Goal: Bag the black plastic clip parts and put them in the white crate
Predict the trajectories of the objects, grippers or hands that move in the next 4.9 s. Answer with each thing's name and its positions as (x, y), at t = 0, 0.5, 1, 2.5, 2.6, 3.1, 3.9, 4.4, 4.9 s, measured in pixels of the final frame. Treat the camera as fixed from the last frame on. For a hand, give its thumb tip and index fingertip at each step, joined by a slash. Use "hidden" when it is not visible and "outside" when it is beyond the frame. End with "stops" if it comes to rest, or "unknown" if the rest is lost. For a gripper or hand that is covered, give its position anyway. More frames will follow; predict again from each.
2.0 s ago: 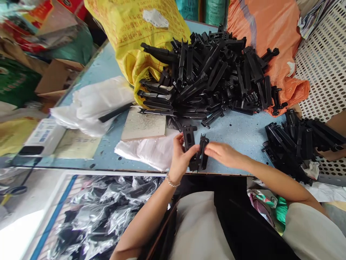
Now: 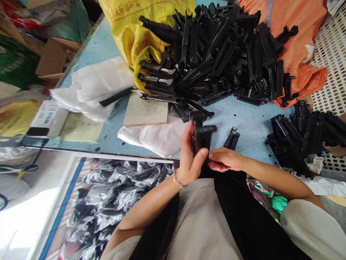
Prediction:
black plastic clip part: (202, 141) (198, 140) (188, 140) hidden hidden hidden hidden hidden hidden
black plastic clip part: hidden hidden hidden (220, 143) (213, 141) (203, 142) hidden hidden hidden
black plastic clip part: hidden hidden hidden hidden hidden hidden (207, 126) (211, 129) (195, 139)
right hand: (207, 155)/(209, 166) (208, 161)/(211, 164) (230, 141)/(234, 138) (222, 124)/(220, 135) (222, 127)/(220, 138) (210, 135)/(211, 136) (215, 119)/(214, 116) (221, 116)/(220, 131) (224, 152)/(227, 146)

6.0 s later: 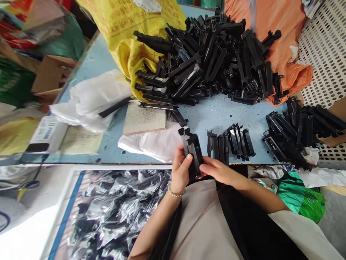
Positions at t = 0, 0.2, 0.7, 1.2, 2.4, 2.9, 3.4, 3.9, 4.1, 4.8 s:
black plastic clip part: (192, 152) (180, 159) (216, 137) (203, 140) (171, 159) (158, 161) hidden hidden hidden hidden
pair of black plastic clips: hidden hidden hidden hidden (203, 151) (203, 151) (203, 151) (203, 151) (202, 150) (193, 139)
clear plastic bag: hidden hidden (162, 138) (164, 141) (160, 148) (155, 159) hidden hidden hidden hidden
left hand: (187, 154)/(187, 145) (176, 162)/(179, 154) (174, 144)/(172, 146) (166, 141)/(166, 144) (155, 157)/(158, 137) (173, 186)/(181, 171) unknown
right hand: (203, 164)/(196, 165) (191, 178)/(186, 177) (211, 159)/(207, 152) (204, 158)/(197, 156) (176, 170)/(171, 173) (166, 185)/(170, 181) (201, 160)/(199, 154) (215, 157)/(215, 152) (205, 161)/(210, 157) (201, 148)/(201, 147)

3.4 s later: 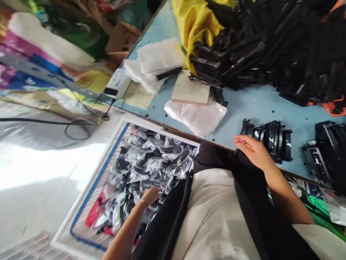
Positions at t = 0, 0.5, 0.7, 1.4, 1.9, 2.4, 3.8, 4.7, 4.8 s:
pair of black plastic clips: (247, 132) (247, 132) (243, 134) (244, 120) (219, 130) (221, 133) hidden hidden hidden
pair of black plastic clips: hidden hidden hidden hidden (256, 142) (256, 142) (253, 144) (226, 128) (221, 132)
right hand: (236, 145)/(232, 139) (249, 147)/(247, 143) (236, 148)/(240, 146) (239, 134)/(236, 134) (227, 142)/(223, 143) (223, 141)/(220, 142) (261, 138)/(253, 134) (232, 140)/(230, 142) (228, 143)/(227, 143)

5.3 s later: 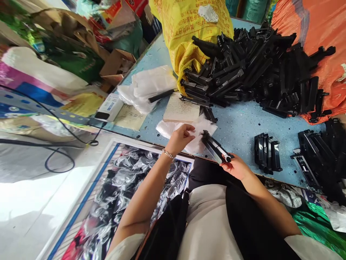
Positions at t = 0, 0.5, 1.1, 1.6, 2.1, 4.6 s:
pair of black plastic clips: (215, 147) (217, 144) (211, 140) hidden hidden hidden
clear plastic bag: (196, 137) (198, 138) (205, 135) (164, 191) hidden hidden
left hand: (195, 136)/(195, 130) (199, 135)/(195, 133) (202, 155)/(214, 137) (169, 195)/(171, 190) (179, 185)/(173, 187) (178, 169)/(179, 168)
right hand: (221, 158)/(221, 157) (225, 154)/(217, 156) (214, 148)/(212, 151) (223, 163)/(218, 156) (261, 143)/(250, 138) (272, 163)/(273, 159)

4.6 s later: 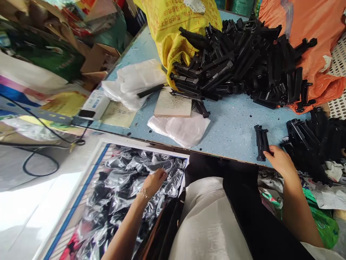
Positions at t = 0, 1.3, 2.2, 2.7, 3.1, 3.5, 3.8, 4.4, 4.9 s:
pair of black plastic clips: (262, 142) (204, 139) hidden hidden hidden hidden hidden hidden hidden
black plastic clip part: (202, 108) (202, 108) (202, 108) (208, 107) (217, 126) (243, 133) (233, 130) (238, 127) (244, 140)
left hand: (173, 164)/(174, 163) (184, 132)/(193, 122) unknown
right hand: (263, 152)/(264, 149) (212, 148)/(208, 149) (221, 141)/(219, 140) (215, 108)/(214, 113) (222, 149)/(223, 139) (251, 124)/(244, 135) (235, 155)/(239, 151) (238, 150)/(241, 150) (275, 92)/(282, 82)

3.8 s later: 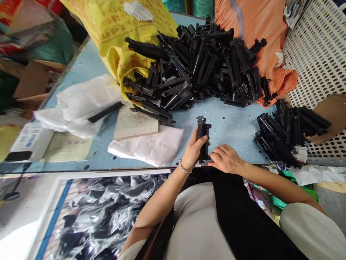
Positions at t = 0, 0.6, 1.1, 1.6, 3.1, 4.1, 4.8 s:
black plastic clip part: (203, 139) (207, 135) (220, 144) hidden (230, 147) stops
black plastic clip part: hidden hidden (243, 88) (216, 120) (217, 141) stops
black plastic clip part: hidden hidden hidden hidden (252, 85) (209, 142) (200, 136)
left hand: (206, 135)/(202, 127) (210, 132)/(203, 123) (217, 143)/(216, 132) (218, 120)/(217, 118) (207, 140)/(205, 132) (214, 144)/(208, 123) (200, 130)/(197, 122)
right hand: (209, 164)/(214, 158) (211, 158)/(216, 156) (239, 92)/(243, 81) (218, 157)/(210, 145) (248, 84)/(247, 81) (216, 134)/(214, 116) (204, 159)/(209, 156)

